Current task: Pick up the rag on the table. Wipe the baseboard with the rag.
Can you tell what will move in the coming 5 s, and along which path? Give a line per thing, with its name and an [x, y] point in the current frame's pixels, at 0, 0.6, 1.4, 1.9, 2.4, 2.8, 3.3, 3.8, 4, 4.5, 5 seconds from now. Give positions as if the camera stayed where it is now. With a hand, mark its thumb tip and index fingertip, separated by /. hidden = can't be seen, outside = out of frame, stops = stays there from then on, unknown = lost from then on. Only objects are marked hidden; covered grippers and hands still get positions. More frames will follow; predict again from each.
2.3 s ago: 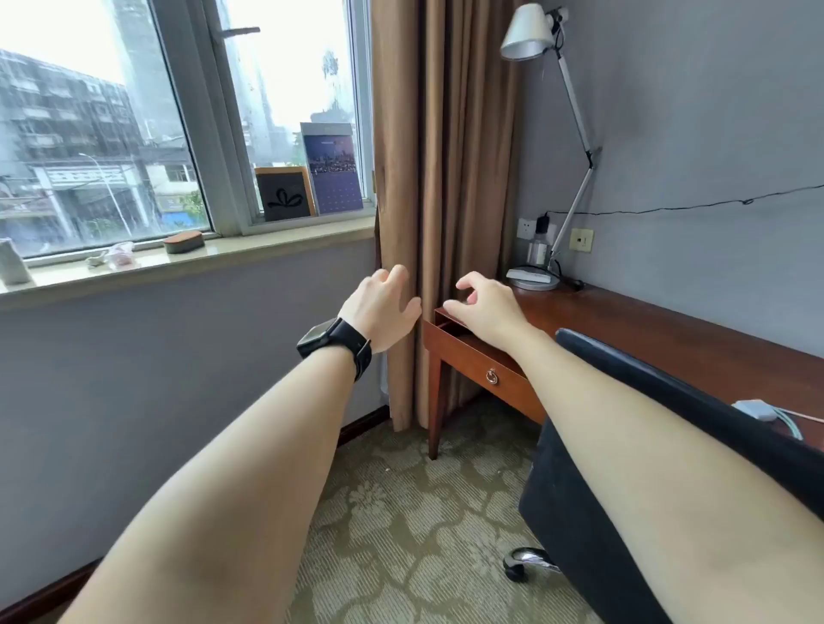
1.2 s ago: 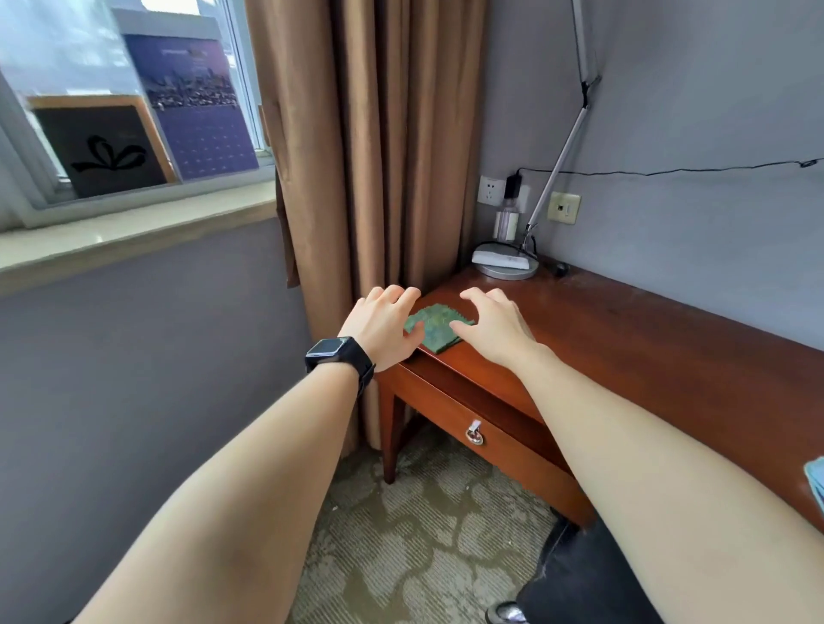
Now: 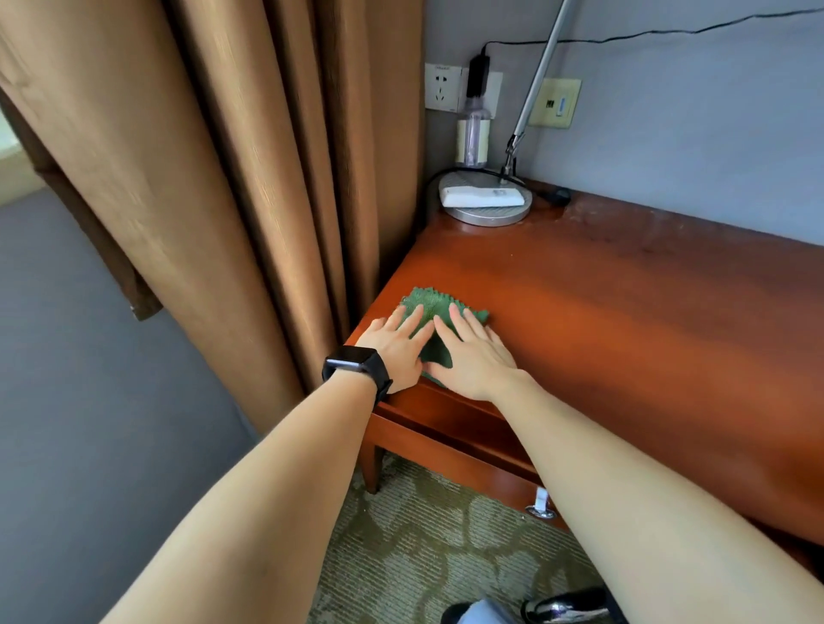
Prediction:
green rag: [435, 324] [422, 324] [161, 354] outside outside outside outside outside [167, 610] [184, 576] [203, 552]
left hand: [421, 352]/[433, 313] [399, 315]/[411, 300] [94, 351]/[103, 324] outside outside outside outside outside/[143, 620] [156, 616]/[153, 606] [201, 606]/[185, 588] outside/[177, 621]
right hand: [423, 357]/[436, 311] [426, 317]/[422, 302] [157, 335]/[141, 331] outside outside outside outside [162, 623]/[157, 621] [176, 606]/[164, 605] [206, 566]/[185, 568] [207, 552]/[204, 540]

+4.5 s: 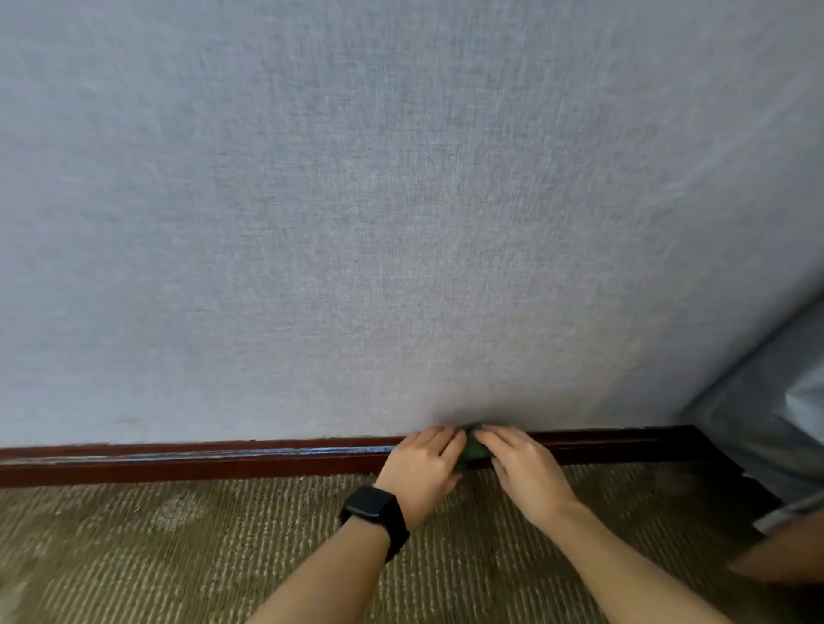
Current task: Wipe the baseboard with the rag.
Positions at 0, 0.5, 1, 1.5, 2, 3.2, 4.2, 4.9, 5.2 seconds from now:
green rag: [472, 445] [503, 448] [481, 471] [480, 458] [477, 459] [393, 467] [342, 467] [362, 468] [384, 471]
left hand: [451, 510]/[458, 460] [384, 537]/[411, 485] [452, 497]/[458, 478] [420, 503]/[439, 472] [461, 477]/[459, 482] [389, 460]/[380, 473] [328, 468]/[324, 468] [344, 472]/[346, 465] [368, 500]/[368, 460]
right hand: [497, 469]/[477, 438] [504, 452]/[511, 435] [488, 506]/[485, 475] [504, 489]/[501, 460] [495, 507]/[482, 459] [406, 464]/[400, 469] [376, 486]/[366, 467] [393, 480]/[386, 465] [413, 469]/[406, 461]

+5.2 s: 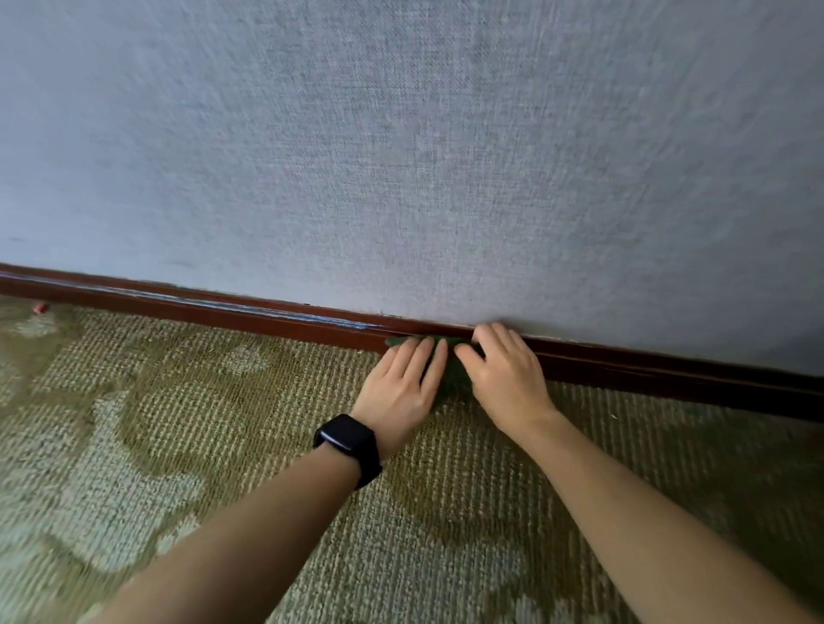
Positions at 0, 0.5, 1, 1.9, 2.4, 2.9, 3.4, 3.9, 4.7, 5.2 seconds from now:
green rag: [445, 363] [431, 350] [308, 333] [302, 334] [370, 344] [399, 348] [354, 345] [421, 352] [457, 358] [454, 358]
left hand: [423, 389]/[429, 347] [409, 351]/[412, 347] [282, 337]/[296, 327] [279, 332]/[299, 322] [344, 329]/[362, 332] [378, 347]/[393, 338] [335, 340]/[348, 329] [396, 345]/[406, 343] [436, 352]/[442, 349] [434, 358]/[441, 350]
right hand: [480, 367]/[473, 357] [463, 367]/[461, 356] [341, 344]/[333, 341] [319, 332]/[326, 335] [390, 339]/[393, 339] [422, 343]/[423, 343] [368, 338]/[374, 335] [453, 366]/[444, 341] [477, 355]/[478, 347] [485, 356]/[476, 344]

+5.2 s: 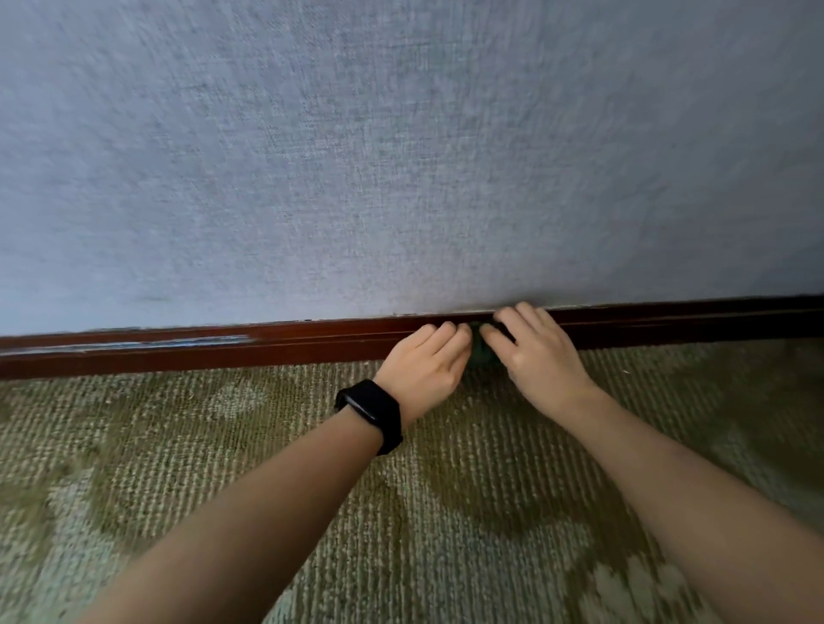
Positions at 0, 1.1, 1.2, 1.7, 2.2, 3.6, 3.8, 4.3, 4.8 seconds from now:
green rag: [479, 345] [356, 353] [335, 353] [301, 355] [250, 356] [199, 359] [249, 357] [166, 363] [251, 356]
left hand: [464, 348]/[463, 341] [330, 352]/[340, 347] [305, 354]/[318, 346] [268, 359]/[289, 344] [220, 356]/[236, 350] [170, 363]/[189, 356] [211, 360]/[231, 357] [129, 362]/[150, 353] [212, 361]/[234, 357]
right hand: [509, 337]/[496, 327] [376, 347]/[378, 343] [363, 352]/[358, 342] [342, 365]/[325, 342] [284, 356]/[284, 347] [235, 367]/[230, 350] [296, 382]/[278, 354] [180, 345]/[190, 336] [297, 373]/[282, 350]

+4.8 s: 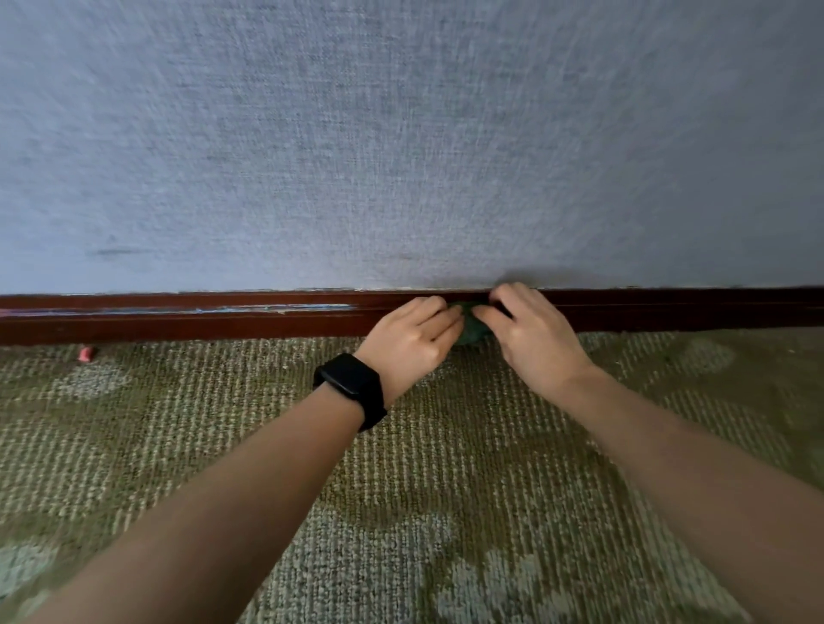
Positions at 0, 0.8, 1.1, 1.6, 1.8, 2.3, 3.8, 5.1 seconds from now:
green rag: [471, 324] [414, 327] [358, 330] [405, 326] [360, 326] [315, 328] [291, 330] [265, 329]
left hand: [452, 327]/[456, 324] [396, 329]/[400, 325] [334, 329]/[344, 322] [380, 333]/[393, 326] [331, 330]/[346, 323] [277, 339]/[293, 328] [259, 336]/[277, 319] [224, 315]/[252, 312]
right hand: [512, 343]/[496, 318] [456, 341]/[440, 322] [393, 341]/[383, 327] [444, 336]/[430, 318] [404, 340]/[386, 320] [339, 319]/[325, 302] [325, 346]/[315, 331] [304, 334]/[285, 317]

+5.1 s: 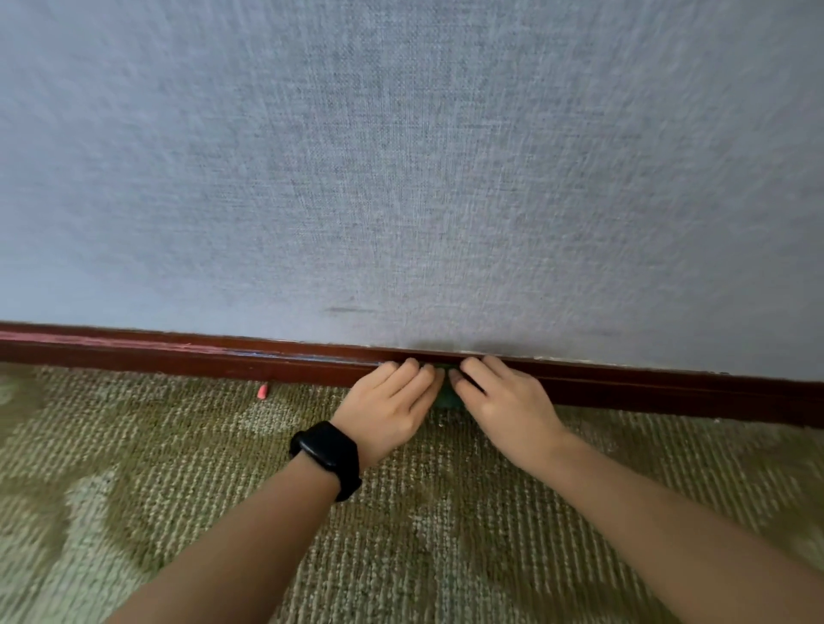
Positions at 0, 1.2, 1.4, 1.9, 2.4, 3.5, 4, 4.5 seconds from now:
green rag: [447, 389] [474, 390] [439, 386] [425, 387] [339, 379] [344, 379] [297, 375] [295, 374]
left hand: [430, 375]/[431, 370] [445, 380]/[453, 365] [413, 373]/[423, 360] [394, 376]/[404, 364] [311, 370]/[323, 355] [310, 365]/[323, 356] [261, 368]/[277, 368] [260, 369]/[278, 367]
right hand: [474, 396]/[463, 378] [516, 411]/[494, 379] [474, 406]/[461, 383] [468, 419]/[451, 383] [363, 374]/[354, 357] [386, 403]/[363, 375] [319, 377]/[306, 356] [329, 390]/[319, 380]

